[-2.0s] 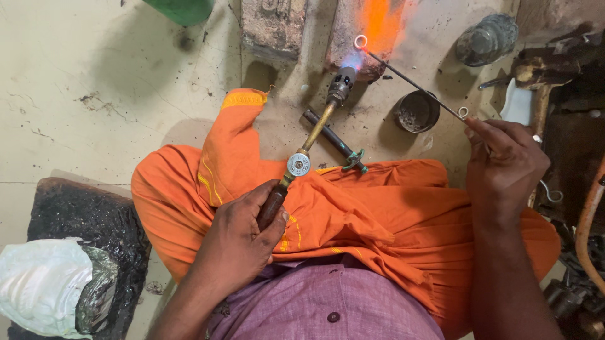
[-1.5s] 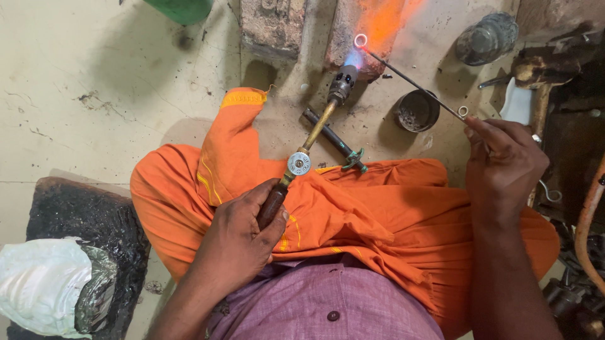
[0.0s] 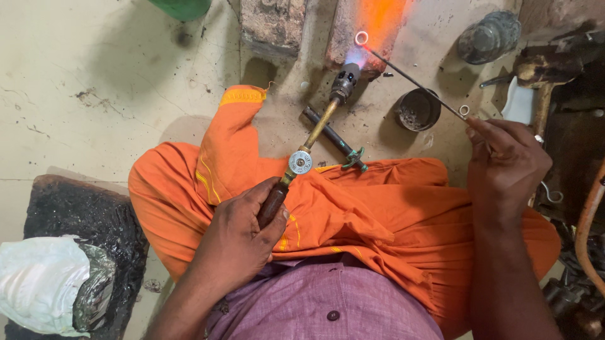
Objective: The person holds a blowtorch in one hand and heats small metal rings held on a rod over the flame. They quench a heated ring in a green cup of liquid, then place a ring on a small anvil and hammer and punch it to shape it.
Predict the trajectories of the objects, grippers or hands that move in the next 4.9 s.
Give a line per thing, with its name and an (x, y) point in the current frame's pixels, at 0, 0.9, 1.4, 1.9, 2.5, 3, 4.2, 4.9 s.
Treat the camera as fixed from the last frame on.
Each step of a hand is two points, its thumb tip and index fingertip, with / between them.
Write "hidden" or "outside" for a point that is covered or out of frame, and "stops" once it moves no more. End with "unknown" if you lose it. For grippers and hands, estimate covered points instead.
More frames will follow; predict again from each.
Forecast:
brass blowtorch with dark handle: (307, 147) (308, 147) (308, 146) (307, 146) (300, 149) (252, 143) (291, 158) (236, 117)
thin metal rod with looped end: (439, 100) (439, 99) (440, 98) (439, 98) (468, 96) (368, 171) (329, 314) (351, 194)
left hand: (284, 209)/(281, 191) (286, 210)/(282, 193) (286, 209)/(281, 190) (284, 209)/(280, 195) (274, 215)/(273, 197) (211, 227)/(220, 199) (236, 249)/(227, 216) (188, 207)/(184, 178)
right hand: (481, 134)/(471, 124) (482, 133)/(474, 121) (480, 131)/(472, 121) (480, 129)/(473, 117) (501, 147)/(500, 139) (386, 215)/(383, 197) (247, 233)/(262, 199) (265, 179)/(296, 177)

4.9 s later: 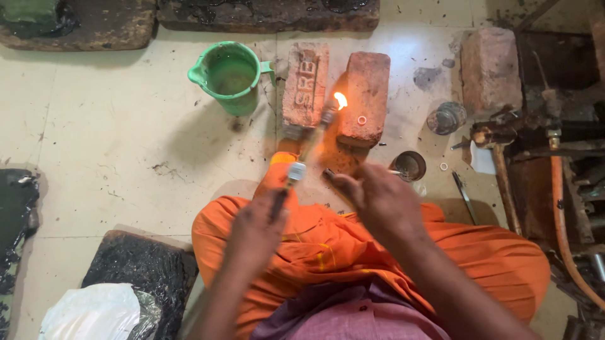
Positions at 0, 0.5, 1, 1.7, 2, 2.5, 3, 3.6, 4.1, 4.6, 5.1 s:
brass blowtorch with dark handle: (302, 161) (239, 140) (261, 115) (261, 107) stops
thin metal rod with looped end: (391, 213) (385, 198) (429, 128) (370, 162) stops
small silver ring: (362, 120) (362, 120) (362, 120) (362, 120) (362, 120) (362, 120) (360, 114) (358, 114) (240, 64) (232, 76) (225, 56)
metal tweezers: (464, 196) (464, 196) (464, 196) (464, 196) (464, 196) (433, 113) (389, 99) (376, 99) (238, 41) (220, 58) (220, 36)
left hand: (286, 210)/(282, 191) (228, 171)/(220, 160) (258, 140)/(248, 131) (261, 134)/(243, 114) (234, 158)/(212, 137) (234, 164)/(218, 152) (227, 166)/(213, 154) (220, 165)/(207, 153) (207, 159)/(195, 148) (201, 157)/(191, 147) (202, 160)/(191, 149)
right hand: (342, 186)/(360, 188) (400, 231)/(407, 234) (451, 167)/(457, 168) (438, 155)/(442, 153) (462, 196)/(470, 187) (437, 129)/(438, 117) (399, 105)/(395, 106) (391, 103)/(388, 106) (254, 42)/(258, 47) (226, 54)/(234, 58) (237, 36)/(237, 36)

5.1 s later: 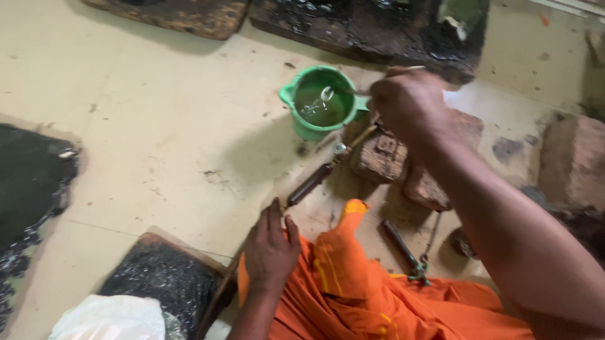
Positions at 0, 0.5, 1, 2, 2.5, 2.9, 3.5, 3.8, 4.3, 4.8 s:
small silver ring: (327, 93) (506, 264) (507, 267) (507, 267) (507, 267) (507, 267) (507, 267) (509, 265) (451, 283) (425, 278)
small silver ring: (502, 250) (502, 250) (502, 250) (321, 104) (439, 222) (393, 263) (371, 261) (383, 262) (406, 270) (410, 275)
metal tweezers: (363, 93) (538, 282) (547, 273) (334, 100) (479, 245) (513, 304) (493, 270) (496, 279) stops
left hand: (287, 216)/(275, 199) (303, 228)/(293, 210) (308, 230)/(300, 212) (297, 211)/(287, 195) (311, 228)/(302, 206) (461, 275)/(465, 283) (429, 281)/(434, 271) (445, 283)/(442, 272) (461, 289)/(458, 283) (462, 297)/(465, 290)
right hand: (377, 95)/(376, 94) (570, 290)/(564, 289) (582, 284)/(575, 281) (357, 99)/(360, 107) (523, 268)/(527, 261) outside (549, 298)/(552, 294) (561, 281)/(553, 269) (500, 309)/(496, 304) (472, 299)/(465, 294)

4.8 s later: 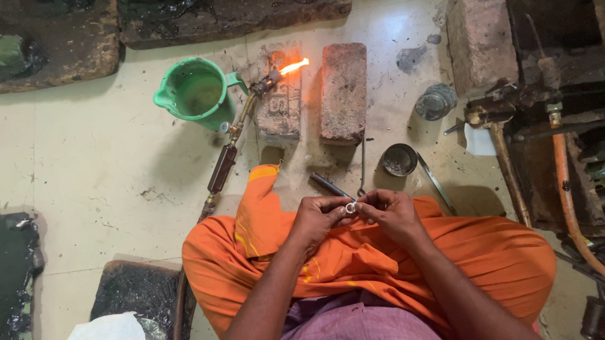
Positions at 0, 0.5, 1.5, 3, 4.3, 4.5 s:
small silver ring: (355, 205) (354, 205) (353, 207) hidden outside outside
left hand: (346, 207)/(351, 201) (346, 208)/(351, 200) (346, 209)/(350, 203) (231, 330)/(233, 308) (305, 285)/(315, 268) outside
right hand: (362, 206)/(359, 204) (359, 205)/(356, 201) (356, 217)/(354, 201) outside/(314, 325) outside outside

